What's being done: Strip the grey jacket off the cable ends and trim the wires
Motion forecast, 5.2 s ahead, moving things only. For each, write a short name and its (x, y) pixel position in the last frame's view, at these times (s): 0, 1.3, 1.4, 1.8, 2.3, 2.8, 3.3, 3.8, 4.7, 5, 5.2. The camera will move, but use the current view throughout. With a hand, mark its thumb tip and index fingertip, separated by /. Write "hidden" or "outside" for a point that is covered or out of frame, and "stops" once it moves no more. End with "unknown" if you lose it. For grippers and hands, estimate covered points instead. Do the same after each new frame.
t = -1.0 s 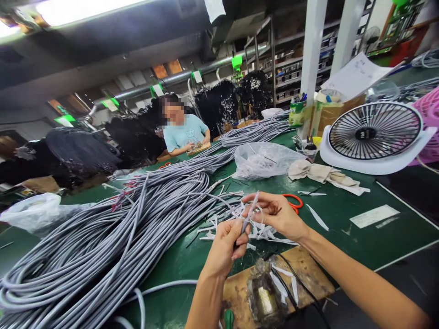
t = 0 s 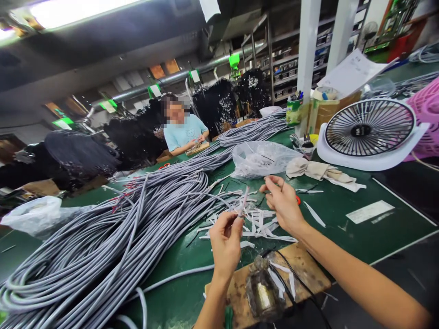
grey cable: (239, 212) (243, 217) (227, 212) (241, 211) (227, 212) (238, 216) (237, 216) (237, 219) (246, 215) (235, 208) (244, 216)
small thin dark blade: (276, 184) (294, 177) (295, 177) (285, 214) (265, 292) hidden hidden hidden hidden hidden hidden
left hand: (244, 218)/(246, 219) (249, 225)/(237, 207) (241, 217)/(232, 201) (244, 216)/(247, 213) (229, 214)/(231, 206) (234, 220)/(238, 212) (236, 221)/(239, 213) (241, 221)/(238, 212) (242, 227)/(258, 226) (238, 219)/(240, 230) (244, 221)/(236, 228)

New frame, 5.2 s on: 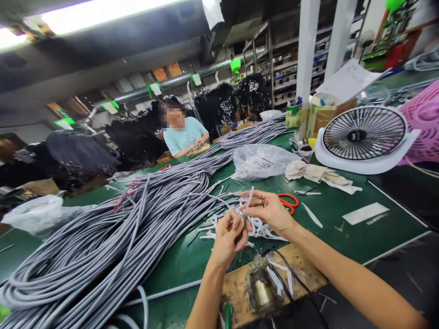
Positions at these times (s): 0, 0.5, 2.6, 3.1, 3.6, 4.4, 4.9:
grey cable: (244, 215) (234, 216) (254, 212) (256, 215) (252, 209) (246, 215) (244, 212)
left hand: (244, 220)/(237, 227) (231, 214)/(240, 225) unknown
right hand: (243, 212)/(239, 196) (241, 209)/(245, 207) (250, 203)/(253, 213) (251, 203)/(255, 213) (256, 203)/(256, 204) (253, 204)/(256, 215) (247, 208)/(261, 223)

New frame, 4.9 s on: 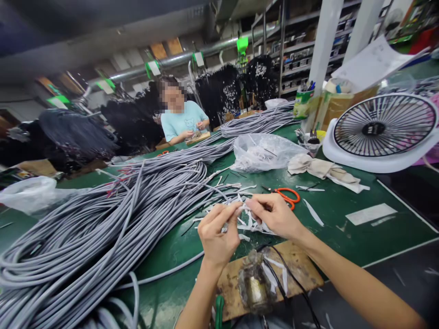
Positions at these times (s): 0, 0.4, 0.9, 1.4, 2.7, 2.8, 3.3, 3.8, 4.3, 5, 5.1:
grey cable: (241, 207) (237, 203) (236, 207) (239, 212) (244, 211) (233, 204) (232, 205) (242, 206) (248, 210) (232, 203) (229, 202)
orange-handled scissors: (285, 196) (285, 196) (285, 196) (285, 196) (285, 196) (285, 196) (285, 196) (285, 196) (285, 196) (274, 193) (273, 188)
small thin dark blade: (266, 207) (263, 202) (264, 219) (278, 199) hidden hidden hidden (261, 202) (262, 195) hidden hidden
left hand: (240, 213)/(248, 205) (234, 209)/(239, 205) (234, 213)/(236, 205) (244, 216)/(247, 214) (248, 214)/(253, 214) (239, 206)/(243, 205) (238, 206)/(245, 209) (247, 206)/(251, 206) (250, 214)/(258, 211) (239, 207)/(239, 193) (235, 206)/(235, 191)
right hand: (245, 203)/(259, 220) (249, 201)/(246, 197) (247, 211)/(238, 210) (262, 193)/(254, 190) (258, 195)/(260, 202) (254, 203)/(257, 210) (258, 198)/(263, 204) (254, 203)/(251, 209) (253, 194)/(255, 201) (280, 195)/(278, 192) (278, 191)/(275, 189)

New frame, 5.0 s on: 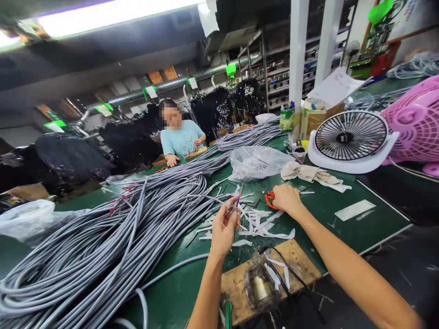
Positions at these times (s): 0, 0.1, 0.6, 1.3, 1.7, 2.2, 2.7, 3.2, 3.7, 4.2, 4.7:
grey cable: (233, 208) (231, 207) (221, 215) (234, 209) (237, 207) (235, 208) (235, 212) (226, 208) (223, 209) (223, 217) (225, 216)
orange-handled scissors: (270, 198) (269, 194) (251, 210) (261, 201) (257, 203) (257, 203) (253, 201) (256, 206) (264, 202) (252, 212) (253, 221)
left hand: (240, 211)/(239, 199) (236, 210)/(235, 197) (226, 216)/(227, 224) (235, 212)/(238, 203) (238, 210)/(239, 210) (236, 207)/(237, 209) (238, 211)/(232, 211) (229, 210)/(231, 203) (224, 212)/(227, 207) (224, 219)/(230, 224) (228, 222)/(234, 223)
right hand: (275, 200)/(274, 197) (274, 196)/(271, 195) (241, 216)/(250, 211) (245, 205)/(257, 207) (242, 206)/(251, 206) (242, 204)/(251, 205) (240, 207)/(248, 207) (243, 207)/(256, 211) (250, 203)/(258, 206) (245, 213)/(252, 214) (251, 219)/(253, 222)

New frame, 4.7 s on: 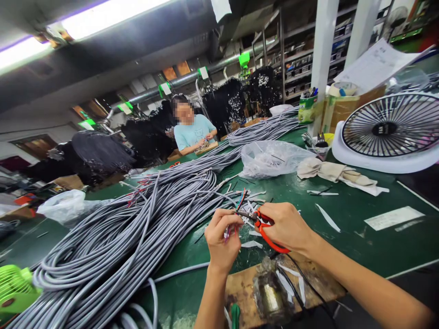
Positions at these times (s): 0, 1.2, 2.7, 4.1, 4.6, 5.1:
grey cable: (234, 218) outside hidden hidden hidden hidden
grey cable: hidden (245, 214) (250, 213) (235, 216) (238, 214) (231, 211)
orange-handled scissors: (264, 225) (294, 201) stops
small thin dark blade: hidden hidden (270, 194) (256, 224) (258, 223) (259, 218)
left hand: (236, 223)/(243, 226) outside (249, 221)/(253, 216) (235, 220)/(236, 210) (238, 221)/(240, 211) (231, 213)/(236, 210)
right hand: (262, 221)/(265, 225) (246, 219)/(247, 212) (251, 197)/(254, 201) (243, 219)/(243, 223) (247, 216)/(247, 224) (246, 210)/(248, 218)

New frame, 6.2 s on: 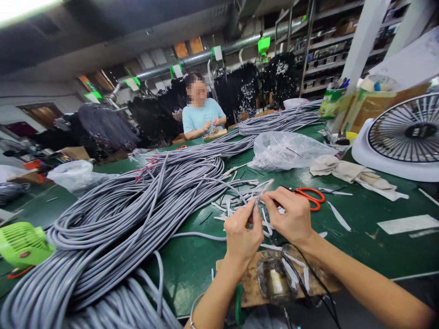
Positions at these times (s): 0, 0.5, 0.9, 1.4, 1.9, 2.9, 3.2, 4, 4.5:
grey cable: (256, 200) (244, 196) (252, 197) (254, 199) (253, 206) (249, 198) (252, 197) (245, 200) (253, 202)
small thin dark blade: (276, 203) (268, 208) (271, 205) (274, 205) hidden hidden (280, 188) (273, 203) (276, 205)
left hand: (253, 210)/(255, 199) (243, 200)/(248, 197) (252, 205)/(254, 200) (252, 209)/(253, 199) (251, 211)/(253, 200) (250, 202)/(252, 200) (252, 202)/(253, 218) (243, 207)/(246, 202) (251, 209)/(255, 205)
right hand: (263, 202)/(259, 205) (256, 200)/(255, 207) (255, 199)/(255, 211) (261, 199)/(260, 207) (260, 209)/(256, 213) (257, 256)/(256, 257) (266, 185)/(266, 185) (261, 199)/(262, 202) (258, 199)/(260, 209)

